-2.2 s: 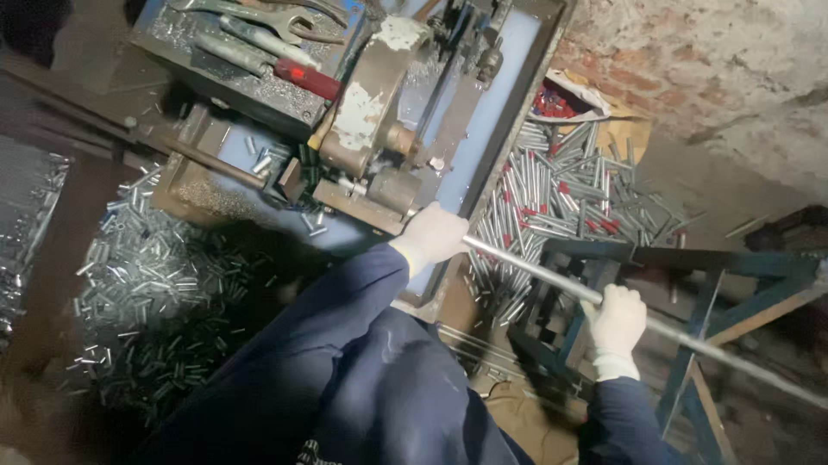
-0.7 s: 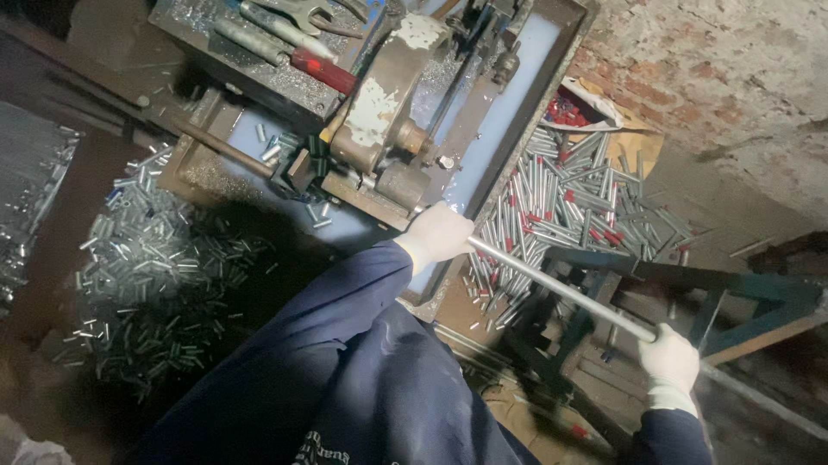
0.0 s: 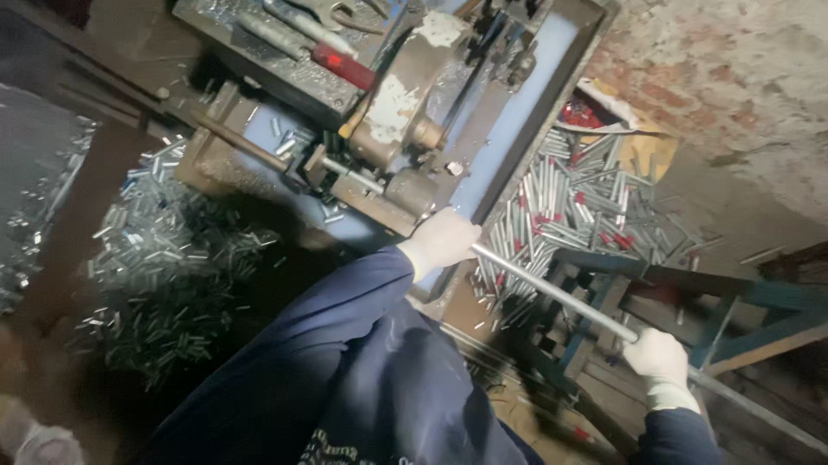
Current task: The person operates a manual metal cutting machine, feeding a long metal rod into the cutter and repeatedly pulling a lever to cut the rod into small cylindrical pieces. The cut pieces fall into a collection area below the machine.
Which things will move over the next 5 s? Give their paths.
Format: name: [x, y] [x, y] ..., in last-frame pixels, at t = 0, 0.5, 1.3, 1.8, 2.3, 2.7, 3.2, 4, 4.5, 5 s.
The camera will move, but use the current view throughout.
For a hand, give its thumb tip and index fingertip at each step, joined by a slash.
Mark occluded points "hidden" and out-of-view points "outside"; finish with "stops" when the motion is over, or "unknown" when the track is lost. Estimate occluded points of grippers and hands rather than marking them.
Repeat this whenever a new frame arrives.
long metal rod: [593, 314] [599, 313] [593, 304] [592, 298] [596, 316] [601, 306] [591, 295] [595, 314] [595, 312] [587, 311]
right hand: [621, 342]/[639, 348] [634, 342]/[647, 349] [642, 345]/[653, 343] [612, 322]/[636, 328] [612, 334]/[624, 331] [615, 336]/[627, 329] [617, 320]/[620, 311] [626, 324]/[630, 336] [623, 319]/[629, 333] [603, 322]/[611, 325]

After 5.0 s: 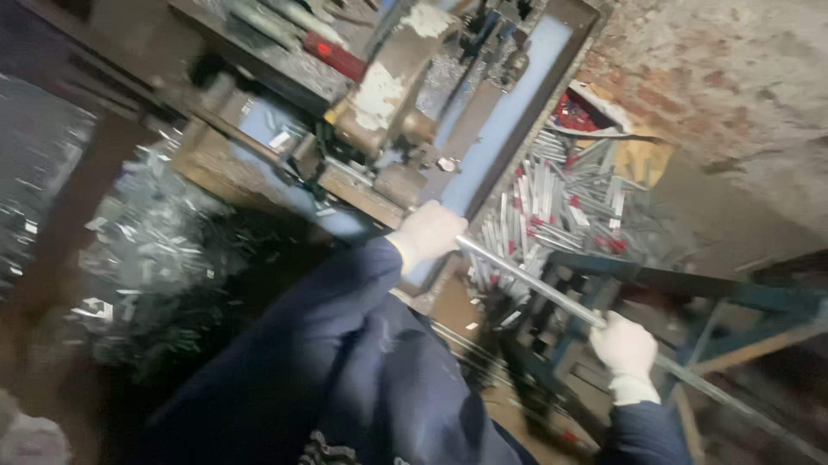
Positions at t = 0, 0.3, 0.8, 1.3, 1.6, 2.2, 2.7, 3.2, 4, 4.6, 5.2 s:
left hand: [459, 239]/[455, 235] [459, 244]/[462, 234] [461, 245]/[458, 236] [469, 246]/[458, 238] [475, 249]/[461, 240] [480, 244]/[464, 235] [468, 249]/[456, 237] [475, 245]/[465, 237] [473, 238]/[464, 229] stops
right hand: [596, 323]/[604, 326] [608, 329]/[619, 331] [619, 318]/[629, 341] [607, 328]/[621, 333] [622, 331]/[634, 334] [629, 327]/[633, 315] [585, 298]/[601, 316] [591, 319]/[608, 322] [627, 326]/[642, 313] [636, 325]/[641, 341] [610, 322]/[621, 329]

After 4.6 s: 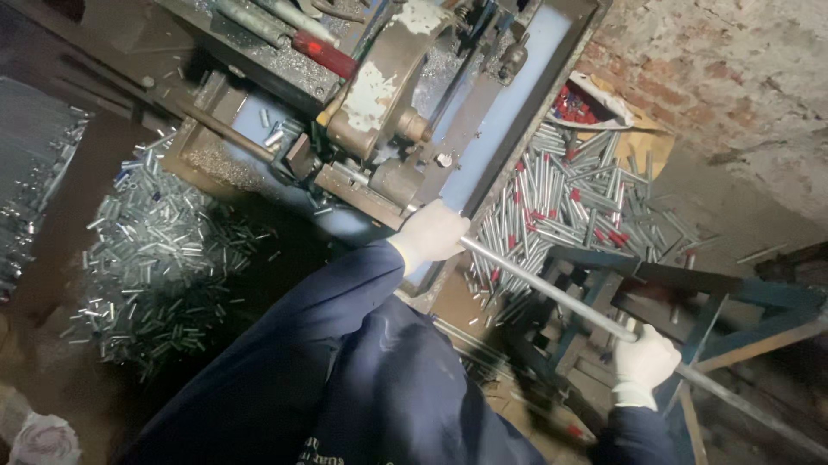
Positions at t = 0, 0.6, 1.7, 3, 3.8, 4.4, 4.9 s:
long metal rod: [582, 309] [582, 307] [582, 307] [578, 292] [584, 302] [584, 290] [579, 306]
right hand: [630, 321]/[635, 337] [605, 319]/[615, 325] [611, 330]/[620, 326] [581, 310]/[605, 308] [592, 315]/[599, 314] [600, 310]/[613, 294] [608, 330]/[621, 332]

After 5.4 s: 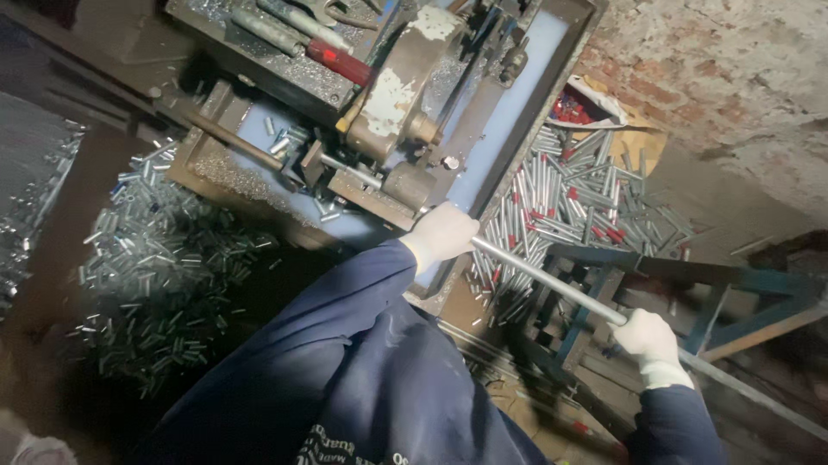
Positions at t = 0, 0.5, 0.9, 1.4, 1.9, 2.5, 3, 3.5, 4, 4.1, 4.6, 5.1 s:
long metal rod: [589, 302] [589, 299] [584, 289] [584, 298] [590, 295] [587, 285] [588, 307] [588, 307] [590, 305] [590, 306] [586, 301] [589, 295]
right hand: [609, 321]/[620, 321] [627, 329]/[639, 332] [625, 321]/[632, 307] [592, 312]/[607, 309] [599, 311]/[609, 313] [602, 302]/[610, 290] [623, 330]/[640, 337] [610, 324]/[621, 327] [615, 325]/[623, 327] [613, 323]/[620, 325] [617, 324]/[621, 320] [623, 323]/[632, 327]

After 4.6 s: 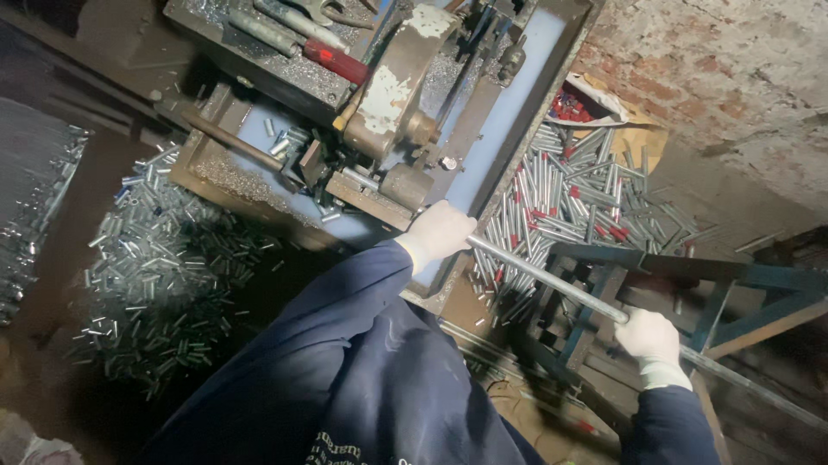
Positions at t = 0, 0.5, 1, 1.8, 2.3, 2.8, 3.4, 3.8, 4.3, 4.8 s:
left hand: [468, 246]/[466, 232] [481, 246]/[465, 236] [483, 239]/[469, 229] [477, 248]/[465, 241] [481, 238]/[468, 230] [479, 239]/[463, 231] [471, 241]/[462, 232] [474, 241]/[462, 235] [480, 247]/[465, 236] [482, 236]/[466, 227]
right hand: [620, 321]/[623, 318] [625, 320]/[635, 324] [629, 313]/[632, 298] [601, 319]/[612, 318] [616, 309]/[617, 307] [654, 330]/[658, 331] [625, 325]/[630, 326] [625, 326]/[640, 330] [636, 329]/[650, 332] [626, 309]/[640, 317]

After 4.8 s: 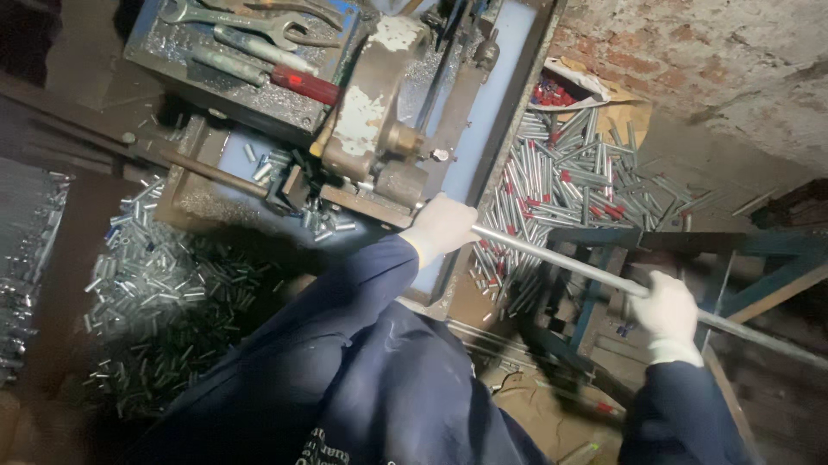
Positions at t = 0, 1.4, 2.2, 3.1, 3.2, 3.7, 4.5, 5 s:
long metal rod: [589, 271] [591, 271] [597, 290] [591, 286] [590, 285] [594, 281] [588, 272] [588, 287]
left hand: [480, 238]/[463, 230] [484, 241]/[467, 231] [472, 248]/[459, 241] [463, 245]/[461, 230] [463, 247]/[461, 232] [472, 247]/[462, 237] [482, 242]/[463, 233] [471, 252]/[459, 238]
right hand: [633, 292]/[648, 298] [618, 289]/[618, 285] [637, 310]/[643, 313] [625, 304]/[629, 294] [627, 304]/[632, 300] [626, 299]/[632, 295] [638, 294]/[642, 280] [602, 299]/[611, 295]

